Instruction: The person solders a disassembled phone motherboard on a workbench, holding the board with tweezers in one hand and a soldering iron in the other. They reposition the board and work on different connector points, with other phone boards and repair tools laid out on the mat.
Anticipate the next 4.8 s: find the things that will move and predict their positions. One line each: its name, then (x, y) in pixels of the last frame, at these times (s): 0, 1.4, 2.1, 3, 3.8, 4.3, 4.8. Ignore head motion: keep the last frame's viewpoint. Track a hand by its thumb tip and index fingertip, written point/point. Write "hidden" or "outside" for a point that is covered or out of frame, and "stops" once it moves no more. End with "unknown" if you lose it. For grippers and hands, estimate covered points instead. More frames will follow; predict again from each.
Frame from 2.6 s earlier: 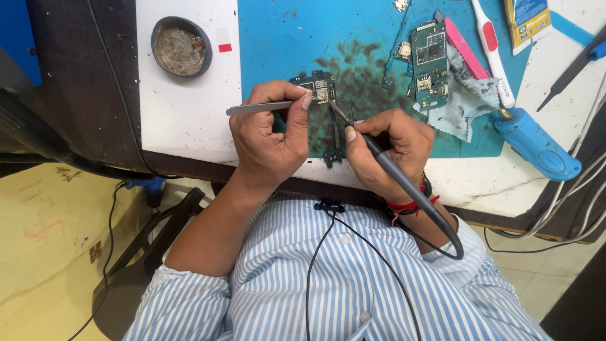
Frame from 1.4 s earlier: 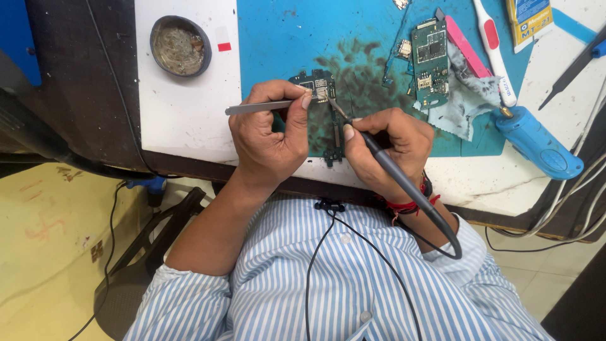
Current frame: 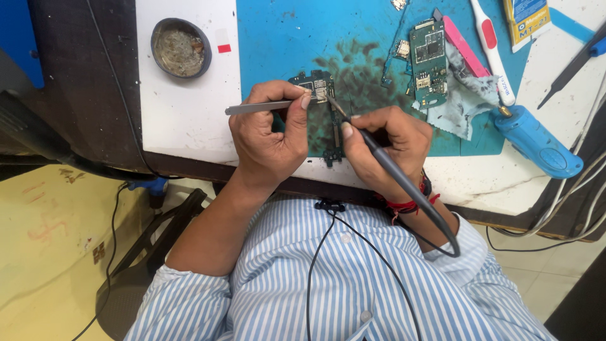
metal tweezers: (272, 105) (233, 117) (194, 141) (252, 118) (263, 115) stops
dark grey soldering iron: (389, 167) (341, 175) (340, 177) (369, 144) (385, 171) (382, 175) (373, 183)
L-shaped green phone motherboard: (320, 92) (311, 103) (318, 137) (314, 105) stops
left hand: (305, 94)/(297, 92) (266, 107)/(251, 97) (220, 130)/(204, 120) (292, 106)/(288, 93) (302, 100)/(300, 96) stops
right hand: (350, 125)/(359, 123) (316, 148)/(329, 121) (307, 163)/(320, 121) (342, 113)/(352, 80) (345, 127)/(354, 124) (342, 129)/(352, 125) (335, 132)/(346, 129)

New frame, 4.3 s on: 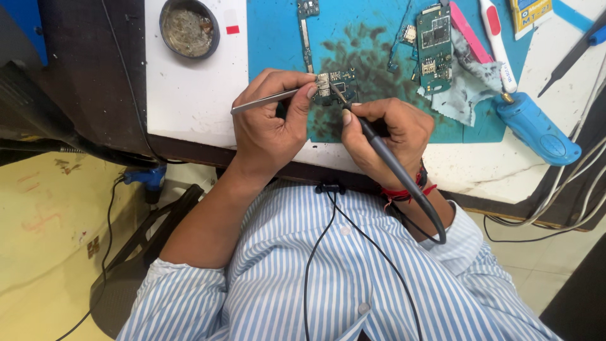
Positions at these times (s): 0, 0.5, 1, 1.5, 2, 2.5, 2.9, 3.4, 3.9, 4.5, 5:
dark grey soldering iron: (388, 157) (379, 164) (377, 165) (379, 168) (382, 169) (382, 169) (392, 158) (392, 157) (387, 162) (386, 163) (380, 168)
right hand: (350, 112)/(359, 109) (343, 115)/(354, 112) (342, 114)/(353, 113) (344, 117)/(354, 115) (344, 118)/(355, 117) (347, 118)/(357, 117) (357, 105)/(369, 98) (350, 112)/(359, 109) (347, 113)/(356, 111) (346, 113)/(356, 112) (342, 116)/(352, 115)

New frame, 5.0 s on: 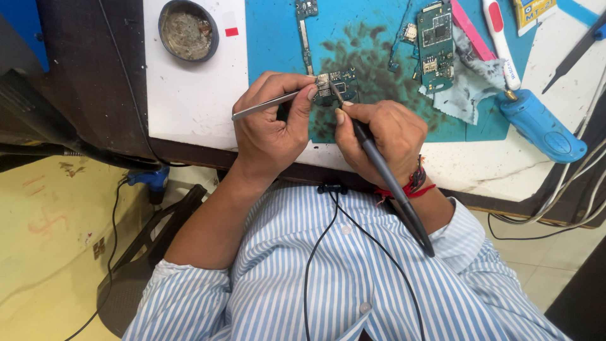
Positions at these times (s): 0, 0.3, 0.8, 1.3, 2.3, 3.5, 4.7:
metal tweezers: (276, 101) (277, 102) (277, 102) (277, 102) (276, 99) (221, 96) (138, 56)
dark grey soldering iron: (381, 166) (377, 166) (376, 165) (374, 165) (359, 127) (389, 135) (381, 142)
L-shaped green phone motherboard: (324, 84) (324, 84) (324, 84) (324, 84) (322, 87) (316, 106) (316, 106)
left hand: (315, 86)/(310, 82) (314, 87)/(310, 83) (314, 87)/(310, 83) (313, 86)/(309, 82) (312, 85)/(310, 81) (254, 77)/(250, 65) (167, 25)/(160, 18)
right hand: (341, 112)/(351, 112) (340, 114)/(349, 112) (339, 113)/(347, 108) (336, 111)/(345, 106) (326, 104)/(351, 57) (356, 92)/(362, 67) (342, 103)/(351, 80)

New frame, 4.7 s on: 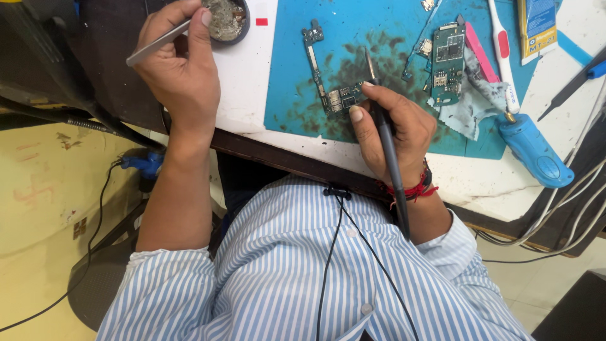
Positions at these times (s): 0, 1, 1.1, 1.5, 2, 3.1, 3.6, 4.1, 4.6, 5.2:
metal tweezers: (172, 35) (251, 82) (283, 94) (292, 97) (296, 95) (298, 98) (298, 98) (299, 100) (293, 94) (293, 93)
dark grey soldering iron: (389, 147) (408, 143) (404, 145) (403, 169) (398, 168) (400, 173) (399, 173) (398, 174) (400, 174) (393, 173)
left hand: (205, 11)/(199, 4) (294, 73)/(292, 70) (320, 88)/(318, 85) (330, 92)/(323, 88) (332, 91)/(325, 90) (334, 97)/(327, 96) (334, 99)/(329, 96) (334, 99)/(330, 97) (327, 90)/(321, 92) (328, 91)/(322, 90)
right hand: (357, 107)/(368, 86) (387, 104)/(401, 86) (382, 107)/(394, 96) (369, 126)/(381, 126) (360, 126)/(372, 125) (362, 132)/(374, 133) (361, 131)/(372, 131) stops

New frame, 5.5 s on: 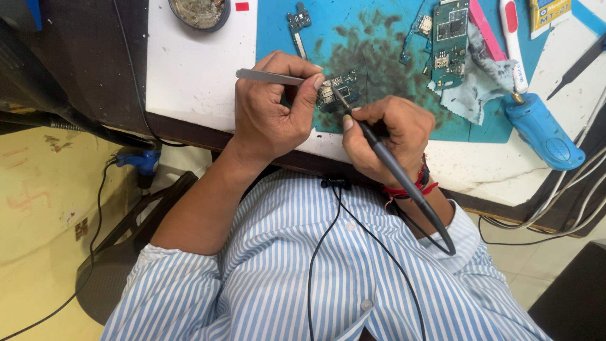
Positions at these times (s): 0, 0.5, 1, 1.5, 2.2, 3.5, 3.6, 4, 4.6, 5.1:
dark grey soldering iron: (390, 163) (384, 168) (387, 170) (390, 170) (390, 171) (392, 174) (394, 176) (393, 175) (390, 171) (389, 171)
right hand: (352, 119)/(363, 117) (348, 123)/(359, 123) (350, 124)/(361, 124) (352, 126)/(363, 124) (353, 127)/(362, 125) (353, 132)/(364, 130) (355, 132)/(365, 130) (353, 131)/(363, 130) (352, 126)/(362, 124) (350, 125)/(361, 124)

